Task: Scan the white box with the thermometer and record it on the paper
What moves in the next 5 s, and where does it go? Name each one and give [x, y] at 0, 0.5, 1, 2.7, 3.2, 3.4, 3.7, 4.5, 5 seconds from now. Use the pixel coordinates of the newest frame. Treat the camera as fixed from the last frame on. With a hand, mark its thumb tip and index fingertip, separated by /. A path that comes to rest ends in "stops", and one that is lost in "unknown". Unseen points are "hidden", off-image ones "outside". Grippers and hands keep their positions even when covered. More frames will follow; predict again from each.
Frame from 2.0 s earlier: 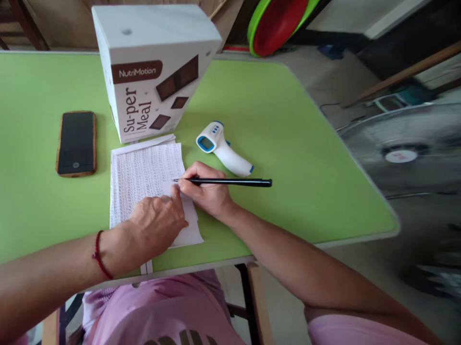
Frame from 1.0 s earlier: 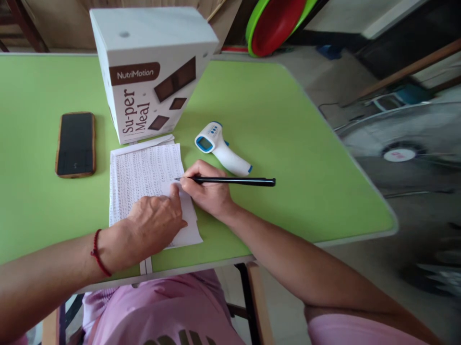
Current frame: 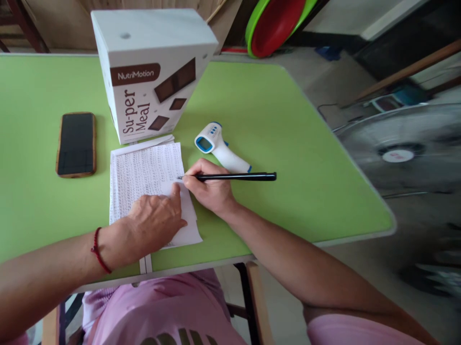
white Super Meal box: [151, 75] [151, 75] [151, 75] hidden hidden hidden hidden [171, 92] [171, 91]
white and blue infrared thermometer: [221, 149] [221, 149] [221, 149] [221, 149] [221, 149] [218, 146] [222, 142] [198, 164] [198, 163]
black pen: [228, 176] [228, 176] [226, 177] [160, 211] [150, 208] stops
right hand: [187, 175]/[193, 182] [188, 176]/[194, 184] [185, 175]/[192, 183] [177, 185]/[169, 189] [192, 164]/[191, 148] [207, 157]/[224, 131] [212, 152]/[219, 148] [182, 174]/[179, 167] [181, 172]/[177, 167]

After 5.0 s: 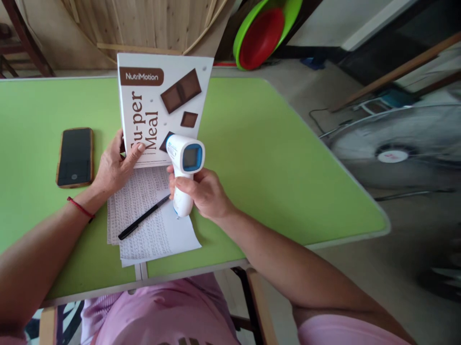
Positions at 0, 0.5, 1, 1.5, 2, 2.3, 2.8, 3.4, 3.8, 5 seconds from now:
white Super Meal box: [161, 108] [162, 110] [165, 111] [129, 97] [136, 95] stops
white and blue infrared thermometer: [184, 172] [183, 172] [188, 174] [222, 158] [202, 157] [207, 155] [208, 160] stops
black pen: [145, 216] [145, 216] [145, 216] [145, 216] [145, 216] [145, 216] [149, 215] [222, 174] [220, 179] [220, 188]
left hand: [145, 145]/[141, 140] [147, 146]/[141, 143] [149, 151]/[141, 136] [128, 140]/[107, 113] [118, 142]/[97, 118] [129, 145]/[109, 126] [141, 148]/[129, 138] [179, 223]/[176, 202] [178, 223]/[175, 193] [178, 223]/[175, 191]
right hand: [172, 180]/[170, 175] [172, 182]/[169, 176] [171, 190]/[181, 181] [195, 171]/[208, 167] [190, 170]/[200, 164] [197, 167]/[206, 157] [169, 198]/[167, 200] [185, 176]/[186, 176] [183, 180]/[187, 181] [184, 185]/[189, 192]

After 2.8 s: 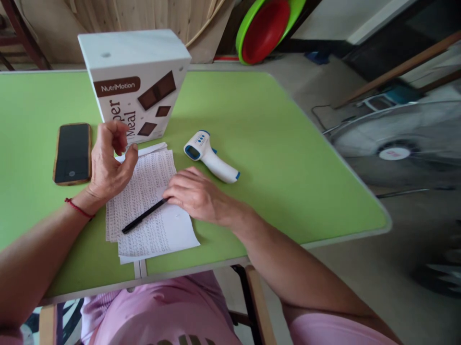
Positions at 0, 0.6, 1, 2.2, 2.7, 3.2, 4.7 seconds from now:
black pen: [148, 213] [223, 170] [220, 175] [220, 185] [221, 183] [222, 183] [226, 181]
left hand: [138, 143]/[127, 133] [178, 221]/[175, 199] [177, 220]/[174, 190] stops
right hand: [168, 195]/[165, 197] [184, 173]/[185, 172] [182, 177]/[186, 177] [183, 182]/[188, 189] [185, 180]/[189, 188] [185, 181]/[189, 189] [189, 179]/[195, 187]

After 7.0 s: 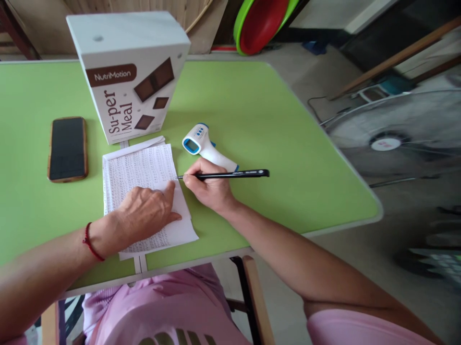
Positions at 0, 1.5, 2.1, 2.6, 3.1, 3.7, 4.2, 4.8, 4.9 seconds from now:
white Super Meal box: [130, 76] [130, 76] [130, 76] [130, 82] [122, 51] [151, 92] [152, 89] stops
white and blue infrared thermometer: [208, 149] [208, 149] [208, 149] [208, 149] [208, 149] [206, 142] [177, 157] stops
black pen: [224, 174] [203, 185] [192, 186] [159, 189] [150, 190] stops
left hand: [176, 215]/[172, 183] [176, 213]/[172, 184] [176, 201]/[168, 181] [114, 125]/[77, 101] [122, 123]/[100, 94] [137, 134]/[129, 127] [139, 134]/[130, 127] stops
right hand: [187, 174]/[192, 181] [189, 168]/[184, 159] [185, 166]/[177, 157] [175, 176]/[167, 176] [165, 191]/[161, 184] [200, 151]/[206, 144] [167, 169]/[164, 160] [167, 165]/[165, 159] [166, 165]/[165, 159]

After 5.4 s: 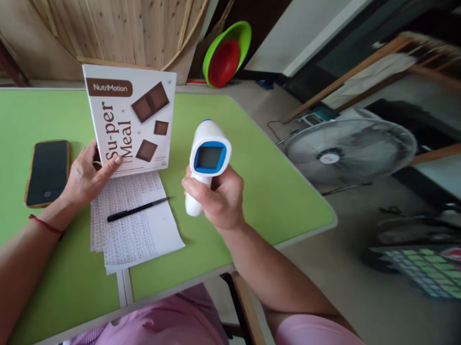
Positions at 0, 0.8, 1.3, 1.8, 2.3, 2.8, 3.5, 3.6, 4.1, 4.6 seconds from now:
white Super Meal box: [131, 120] [140, 120] [135, 123] [139, 114] stops
white and blue infrared thermometer: [205, 167] [194, 171] stops
black pen: [140, 208] [140, 208] [141, 210] [161, 180] [201, 185] [193, 191] stops
right hand: [181, 182]/[191, 176] [185, 180]/[196, 176] [161, 201]/[159, 196] [168, 192]/[167, 190] [163, 189]/[166, 186] [158, 190]/[163, 197] [155, 192]/[161, 198] [155, 192]/[162, 198] [158, 190]/[164, 197] [159, 191]/[165, 197]

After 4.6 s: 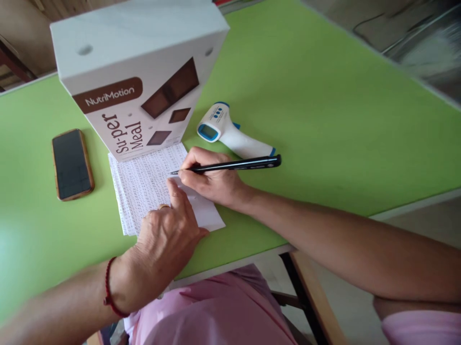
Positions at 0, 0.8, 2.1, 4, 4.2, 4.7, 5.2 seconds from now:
white Super Meal box: [140, 77] [140, 77] [140, 77] [139, 85] [157, 81] [151, 104] [147, 103]
white and blue infrared thermometer: [231, 134] [231, 134] [231, 134] [231, 134] [231, 134] [220, 130] [201, 168]
black pen: [226, 166] [229, 166] [233, 162] [152, 215] stops
left hand: [200, 225]/[178, 193] [200, 225]/[185, 193] [201, 228]/[183, 193] [147, 149]/[120, 122] [145, 150]/[112, 123] [149, 150]/[129, 140] [146, 149]/[138, 143]
right hand: [183, 171]/[191, 178] [183, 171]/[193, 178] [187, 166]/[195, 175] [174, 205]/[168, 205] [182, 195]/[186, 182] [208, 146]/[224, 144] [185, 185]/[184, 176]

